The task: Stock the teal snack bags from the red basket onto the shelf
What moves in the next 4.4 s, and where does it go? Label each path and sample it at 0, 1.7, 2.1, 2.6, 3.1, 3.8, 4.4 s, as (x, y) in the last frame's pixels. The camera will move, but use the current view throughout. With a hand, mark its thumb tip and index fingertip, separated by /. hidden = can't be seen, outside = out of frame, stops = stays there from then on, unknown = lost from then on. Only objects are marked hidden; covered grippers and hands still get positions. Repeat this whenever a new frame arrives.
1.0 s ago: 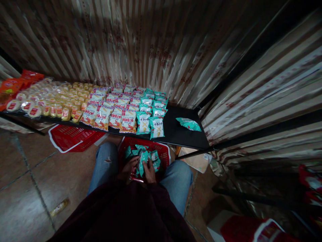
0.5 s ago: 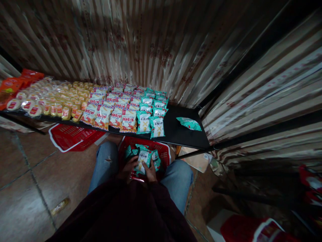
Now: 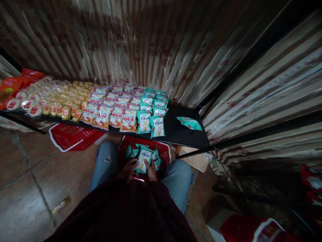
teal snack bag: (144, 161) (150, 158) (159, 155) (169, 148) (181, 139) (183, 124) (184, 117)
left hand: (140, 162)/(139, 161) (150, 156)/(149, 155) (157, 152)/(156, 152) (165, 143)/(165, 144) (174, 139)/(172, 132) (177, 129)/(176, 121) (186, 118)/(180, 113)
right hand: (145, 160)/(148, 155) (155, 162)/(153, 158) (164, 159)/(160, 156) (176, 152)/(167, 153) (186, 143)/(179, 144) (189, 126)/(184, 128) (197, 126)/(189, 120)

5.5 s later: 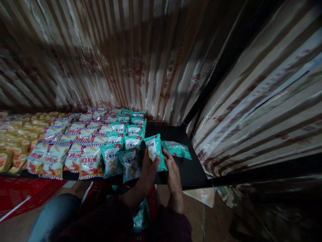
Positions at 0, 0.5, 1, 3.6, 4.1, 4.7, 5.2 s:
teal snack bag: (155, 152) (156, 154) (153, 149) (155, 125) (152, 124) stops
left hand: (158, 155)/(150, 147) (153, 159)/(152, 150) (153, 159)/(150, 148) (159, 130)/(159, 129) (158, 131)/(160, 129) (146, 143)/(145, 131) (141, 147)/(140, 136)
right hand: (168, 159)/(163, 150) (164, 160)/(164, 151) (157, 155)/(159, 146) unknown

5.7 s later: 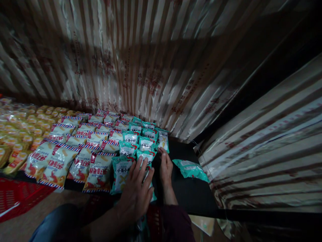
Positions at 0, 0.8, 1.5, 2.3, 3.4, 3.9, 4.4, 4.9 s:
teal snack bag: (149, 188) (142, 182) (138, 182) (140, 183) (141, 182) stops
left hand: (149, 186)/(155, 170) (137, 196)/(150, 185) (136, 194)/(139, 175) (133, 195)/(137, 178) outside/(134, 235) unknown
right hand: (164, 153)/(160, 147) (159, 166)/(158, 156) (149, 170)/(153, 159) (150, 175)/(155, 164) (148, 216)/(158, 192) unknown

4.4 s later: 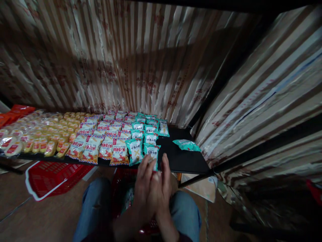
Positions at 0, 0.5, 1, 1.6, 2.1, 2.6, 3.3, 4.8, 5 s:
left hand: (152, 182)/(152, 165) (150, 172)/(150, 162) (149, 170)/(147, 161) (150, 167)/(149, 157) (149, 165)/(149, 155) (137, 165)/(138, 154) (134, 160)/(140, 152) (140, 173)/(145, 160) (141, 175)/(146, 161)

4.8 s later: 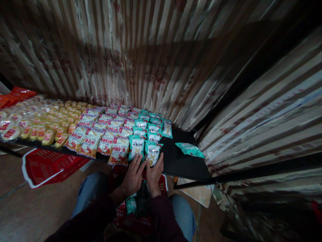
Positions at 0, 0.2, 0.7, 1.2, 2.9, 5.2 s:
teal snack bag: hidden hidden hidden hidden (132, 184) (135, 195)
left hand: (139, 173)/(147, 161) (140, 175)/(147, 161) (144, 171)/(152, 158) (142, 173)/(149, 160) (130, 183)/(128, 174) (132, 178)/(131, 183)
right hand: (148, 158)/(162, 153) (148, 158)/(161, 153) (152, 158)/(162, 152) (151, 160)/(162, 154) (137, 185)/(138, 181) (139, 194)/(136, 185)

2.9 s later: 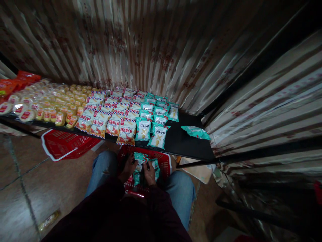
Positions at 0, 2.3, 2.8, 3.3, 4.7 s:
teal snack bag: (140, 161) (143, 169) (145, 167) (142, 165) (139, 171)
left hand: (138, 160)/(136, 153) (141, 155)/(139, 160) (138, 161)/(136, 156) (144, 166)/(141, 160) (138, 158)/(142, 162)
right hand: (144, 163)/(145, 160) (147, 168)/(144, 161) (147, 170)/(147, 161) (146, 172)/(147, 161) (147, 173)/(145, 170)

